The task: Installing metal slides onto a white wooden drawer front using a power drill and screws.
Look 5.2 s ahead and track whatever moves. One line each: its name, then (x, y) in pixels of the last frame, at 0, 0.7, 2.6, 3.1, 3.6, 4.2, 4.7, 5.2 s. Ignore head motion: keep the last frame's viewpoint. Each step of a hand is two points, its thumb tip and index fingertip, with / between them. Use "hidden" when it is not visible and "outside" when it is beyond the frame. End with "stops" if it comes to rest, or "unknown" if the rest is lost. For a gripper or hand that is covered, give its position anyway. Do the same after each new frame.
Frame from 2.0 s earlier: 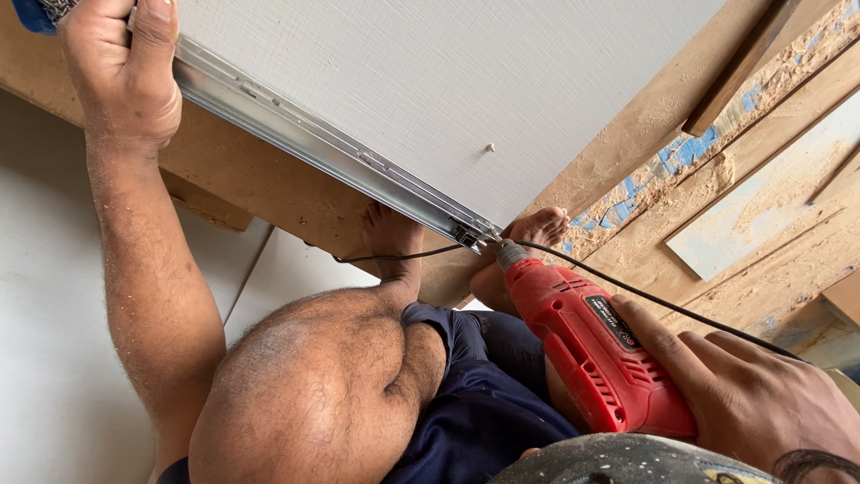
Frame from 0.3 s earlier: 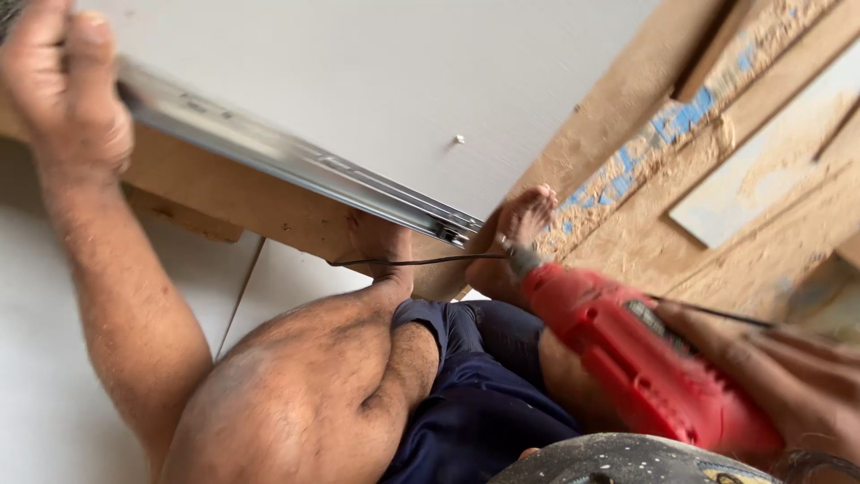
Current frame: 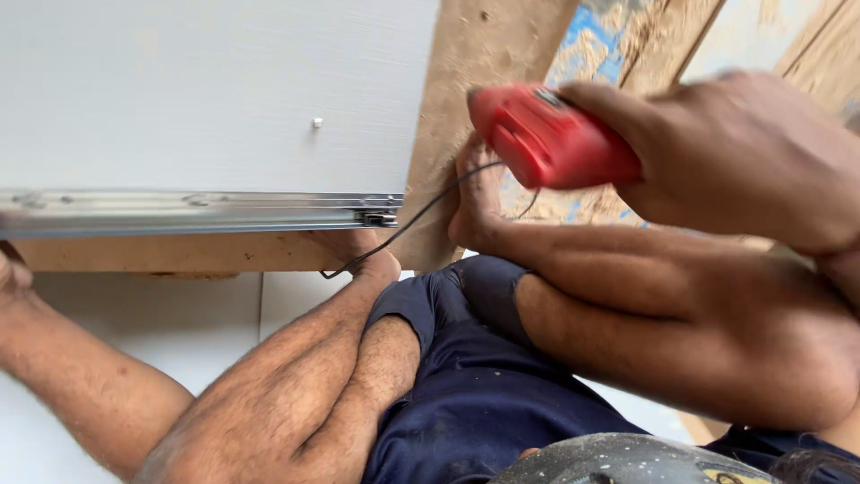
red power drill: (551, 137) (529, 82) (532, 105) (538, 108) (524, 108) (524, 90) (511, 121) (495, 158)
metal drawer slide: (211, 214) (150, 207) (159, 234) (177, 248) (201, 267) stops
small silver screw: (316, 124) (316, 124) (316, 124) (316, 124) (316, 124) hidden hidden (224, 209)
right hand: (628, 170)/(577, 92) (571, 113)/(548, 74) (594, 123)/(582, 90) (599, 132)/(587, 101) (586, 128)/(573, 93) (587, 117)/(551, 57) unknown

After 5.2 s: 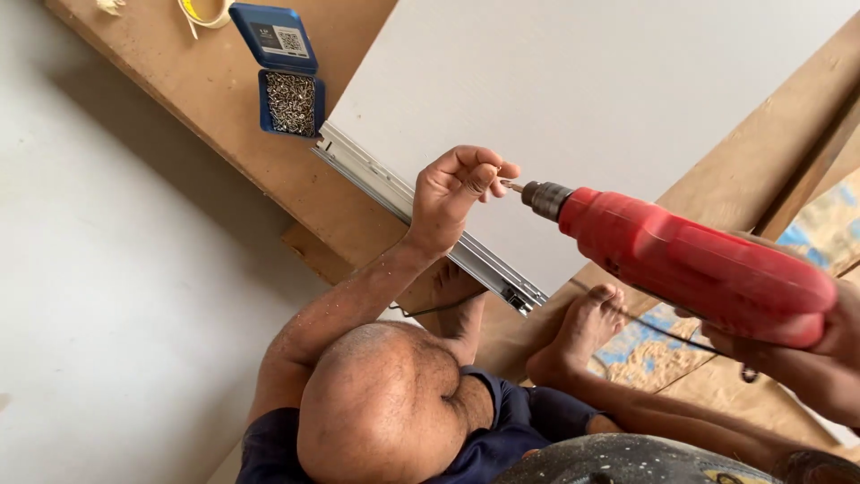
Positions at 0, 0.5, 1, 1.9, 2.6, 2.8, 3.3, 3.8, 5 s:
red power drill: (679, 262) (666, 257) (672, 260) (575, 289) (479, 249) (473, 249) (454, 251) (433, 256) (449, 266)
metal drawer slide: (417, 215) (417, 215) (417, 215) (417, 215) (440, 247) (436, 247) stops
small silver screw: (503, 175) (491, 175) (505, 177) (440, 230) (395, 218) (394, 219) (385, 220) (378, 223) (393, 223)
left hand: (489, 171)/(496, 166) (476, 172)/(491, 169) (488, 176)/(503, 174) (331, 181)/(326, 160) (368, 142)/(376, 135) (364, 144)/(372, 137) stops
right hand: (759, 327)/(749, 258) (695, 337)/(690, 289) (698, 340)/(697, 281) (613, 346)/(616, 237) (506, 312)/(508, 216) (502, 311)/(502, 215) (489, 313)/(477, 211) (459, 317)/(450, 216) (472, 326)/(464, 208)

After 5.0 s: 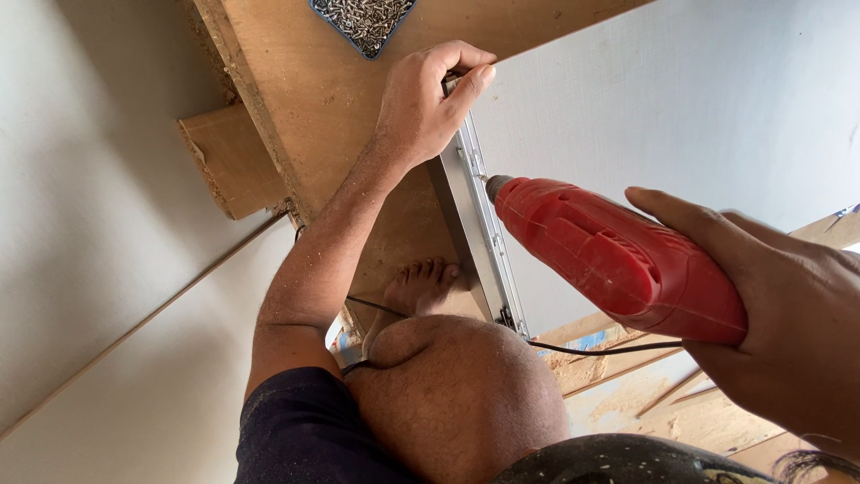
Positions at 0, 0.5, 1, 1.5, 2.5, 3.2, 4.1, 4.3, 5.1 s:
red power drill: (611, 255) (616, 260) (622, 260) (617, 262) (599, 248) (758, 327) (824, 288) (804, 286) (769, 340)
metal drawer slide: (484, 218) (485, 220) (485, 220) (485, 221) (481, 226) (432, 147) (590, 169) (586, 171) (533, 147)
small silver screw: (481, 176) (481, 178) (482, 179) (481, 182) (562, 95) stops
left hand: (488, 68)/(488, 62) (489, 69)/(488, 61) (491, 70)/(492, 64) (493, 73)/(492, 69) (481, 80)/(482, 76) outside (547, 257)/(594, 242) (542, 252)/(597, 242) (520, 145)/(558, 127)
right hand: (656, 324)/(651, 202) (656, 322)/(659, 215) (657, 316)/(657, 213) (653, 312)/(650, 211) (675, 305)/(635, 203) (769, 391)/(804, 322) (783, 336)/(825, 313) (770, 333)/(804, 310) (761, 380)/(779, 318)

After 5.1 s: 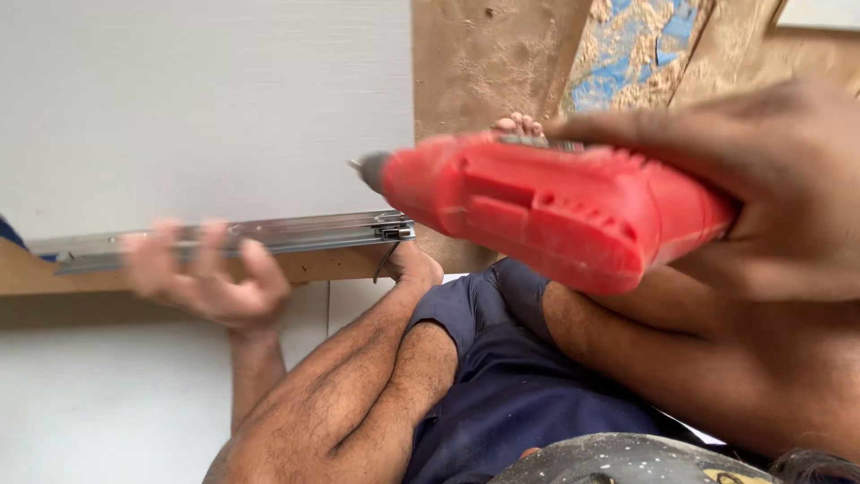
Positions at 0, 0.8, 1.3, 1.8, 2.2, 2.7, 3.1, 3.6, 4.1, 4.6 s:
red power drill: (544, 208) (542, 267) (545, 284) (536, 340) (530, 341) (524, 341) (511, 349) (570, 314) (707, 22) outside
metal drawer slide: (235, 239) (253, 234) (256, 235) (256, 255) (266, 258) (269, 250) (269, 254) (263, 254) (263, 243) (283, 225)
left hand: (238, 240)/(214, 221) (76, 233)/(80, 225) (75, 238)/(83, 235) (77, 242)/(92, 208) (82, 241)/(106, 214) (84, 238)/(104, 211) (79, 242)/(102, 213) (69, 246)/(83, 210) (52, 241)/(85, 230) (100, 203)/(81, 190)
right hand: (555, 294)/(553, 139) (627, 324)/(575, 197) (646, 331)/(588, 221) (616, 405)/(587, 279) (605, 417)/(583, 281) (621, 422)/(570, 284) (608, 431)/(549, 282) (694, 301)/(581, 241) (724, 128)/(687, 51) (611, 10)/outside

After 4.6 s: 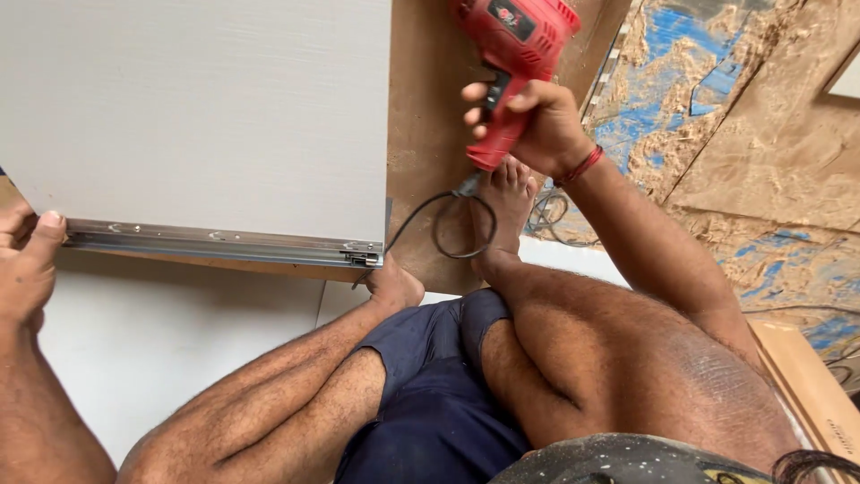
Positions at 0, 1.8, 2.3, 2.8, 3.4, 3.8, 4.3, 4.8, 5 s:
red power drill: (513, 43) hidden hidden (495, 26) (495, 26) (546, 70) (546, 124) (658, 184) (521, 215)
metal drawer slide: (222, 245) (245, 227) stops
right hand: (517, 101)/(484, 73) (400, 190)/(399, 194) unknown

